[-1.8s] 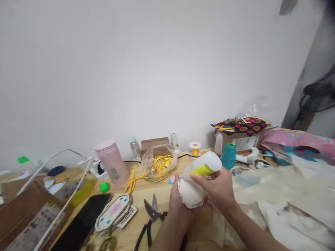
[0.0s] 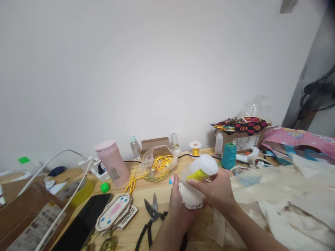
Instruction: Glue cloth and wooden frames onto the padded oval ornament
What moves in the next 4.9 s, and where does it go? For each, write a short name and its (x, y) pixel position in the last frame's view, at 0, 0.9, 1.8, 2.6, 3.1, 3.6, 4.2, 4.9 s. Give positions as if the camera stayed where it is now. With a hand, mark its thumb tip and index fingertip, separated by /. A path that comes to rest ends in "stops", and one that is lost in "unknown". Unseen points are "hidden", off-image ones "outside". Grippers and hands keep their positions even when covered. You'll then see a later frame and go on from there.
white glue bottle with yellow label: (200, 171) (214, 158) (210, 160) (225, 143) (230, 155) (229, 160) stops
padded oval ornament: (191, 195) (190, 188) (188, 186) (190, 185) (197, 188) (197, 186) stops
left hand: (179, 171)/(196, 173) (179, 169)/(193, 171) (175, 169)/(188, 168) (174, 168)/(194, 170) (183, 169)/(203, 173) (184, 171)/(202, 173) (186, 171)/(203, 174) (183, 169)/(200, 171)
right hand: (189, 177)/(198, 171) (201, 162)/(207, 157) (198, 165)/(204, 159) (213, 149)/(218, 143) (221, 160)/(225, 153) (217, 167)/(222, 162) stops

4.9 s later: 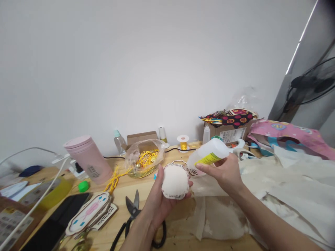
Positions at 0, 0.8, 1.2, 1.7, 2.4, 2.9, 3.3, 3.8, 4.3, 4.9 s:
white glue bottle with yellow label: (208, 155) (208, 156) (207, 157) (205, 160) (205, 161) (201, 168) (203, 162) (199, 167) (197, 169) (197, 169)
padded oval ornament: (175, 181) (174, 180) (172, 178) (171, 178) (169, 177) (168, 177) (169, 176) (167, 175) stops
left hand: (164, 166)/(182, 167) (162, 165)/(180, 165) (159, 164)/(177, 163) (158, 164)/(174, 162) (157, 163)/(174, 160) (156, 163)/(172, 161) (155, 163)/(173, 160) (154, 164)/(171, 157) (150, 166)/(162, 154) (151, 166)/(162, 153)
right hand: (197, 164)/(203, 156) (196, 166)/(202, 157) (195, 168)/(201, 160) (194, 172)/(199, 163) (194, 176)/(199, 164) (192, 179)/(196, 165) (193, 176)/(197, 164) (187, 182)/(192, 169) stops

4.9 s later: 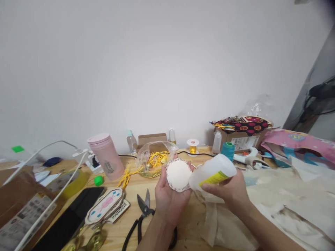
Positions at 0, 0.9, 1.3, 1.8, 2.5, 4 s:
white glue bottle with yellow label: (213, 172) (209, 178) (211, 177) (211, 178) (212, 180) (221, 169)
padded oval ornament: (179, 174) (181, 176) (182, 176) (186, 178) (188, 180) (200, 190)
left hand: (165, 166)/(176, 154) (168, 166)/(179, 155) (169, 165)/(182, 155) (175, 166)/(187, 157) (179, 168)/(191, 160) (187, 171)/(203, 169)
right hand: (202, 182)/(206, 172) (199, 189)/(200, 172) (200, 192)/(201, 174) (198, 194)/(200, 174) (200, 196)/(201, 175) (207, 177)/(212, 165)

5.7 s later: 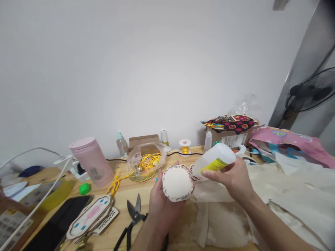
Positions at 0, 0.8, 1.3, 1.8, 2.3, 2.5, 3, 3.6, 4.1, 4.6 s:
white glue bottle with yellow label: (214, 160) (210, 166) (201, 183) (217, 159) (182, 166) (176, 154) (174, 153) (176, 149) stops
padded oval ornament: (178, 183) (171, 182) (171, 182) (166, 179) (131, 173) (135, 174) (136, 174) (158, 178) (160, 197) (204, 218)
sheer cream cloth: (227, 211) (227, 211) (227, 211) (227, 211) (227, 211) (227, 211) (227, 211) (227, 211) (252, 222) (259, 217)
left hand: (166, 169)/(177, 161) (161, 167)/(172, 160) (161, 168)/(173, 158) (153, 168)/(165, 159) (112, 172)/(126, 156) (119, 172)/(129, 156) (119, 171)/(131, 156) (141, 168)/(156, 158) (147, 182)/(165, 171) (191, 197)/(201, 196)
right hand: (202, 171)/(208, 164) (196, 181)/(200, 168) (188, 200)/(190, 180) (203, 163)/(208, 148) (183, 161)/(180, 160) (173, 155)/(174, 154) (171, 155)/(168, 153) (231, 216)/(223, 201) outside outside

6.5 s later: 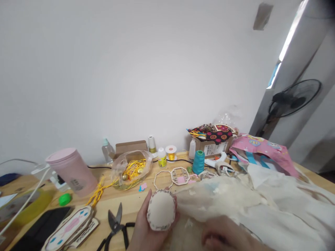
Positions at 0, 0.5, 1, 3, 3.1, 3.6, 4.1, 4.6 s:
padded oval ornament: (161, 210) (167, 223) (161, 222) (183, 250) (189, 248) (200, 242) (213, 226) (213, 222)
sheer cream cloth: (204, 208) (199, 205) (199, 217) (195, 207) (195, 207) (195, 207) (196, 234) (196, 226)
left hand: (157, 191)/(166, 189) (159, 203)/(171, 200) (153, 203)/(164, 198) (171, 220)/(172, 202) (168, 219)/(171, 201) (169, 225)/(170, 206) outside/(190, 228) outside/(186, 221)
right hand: (207, 236)/(206, 244) (210, 241)/(196, 215) outside outside/(175, 217) outside/(183, 215) outside/(197, 215) (233, 250)/(214, 208) (230, 240)/(216, 208)

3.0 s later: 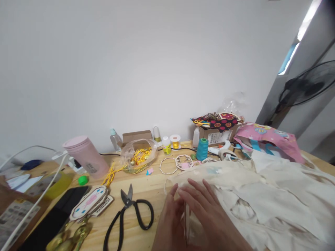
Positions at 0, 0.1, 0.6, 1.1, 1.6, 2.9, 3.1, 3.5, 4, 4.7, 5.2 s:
padded oval ornament: (187, 220) (192, 218) (202, 214) (214, 202) (214, 198) (234, 191) (238, 190) (218, 195) (204, 225) (205, 228) (205, 224)
sheer cream cloth: (199, 185) (199, 185) (199, 185) (199, 209) (199, 203) (203, 200) (205, 201) (199, 198) (192, 198) stops
large white cloth with cutouts: (280, 202) (280, 202) (280, 202) (280, 202) (280, 202) (308, 200) (310, 199) (296, 201) stops
left hand: (176, 196)/(177, 183) (173, 195)/(176, 182) (174, 200)/(174, 186) (196, 239)/(193, 204) (207, 231)/(190, 199) (220, 248)/outside outside (197, 229)/(195, 200) (200, 249)/(189, 196) unknown
right hand: (186, 241)/(179, 193) (193, 240)/(187, 191) (213, 228)/(200, 193) (232, 220)/(215, 188) (229, 212)/(217, 187) (258, 197)/(225, 175) (264, 194)/(226, 175) (243, 210)/(228, 181) outside/(206, 202) outside/(208, 207) (208, 250)/(208, 203)

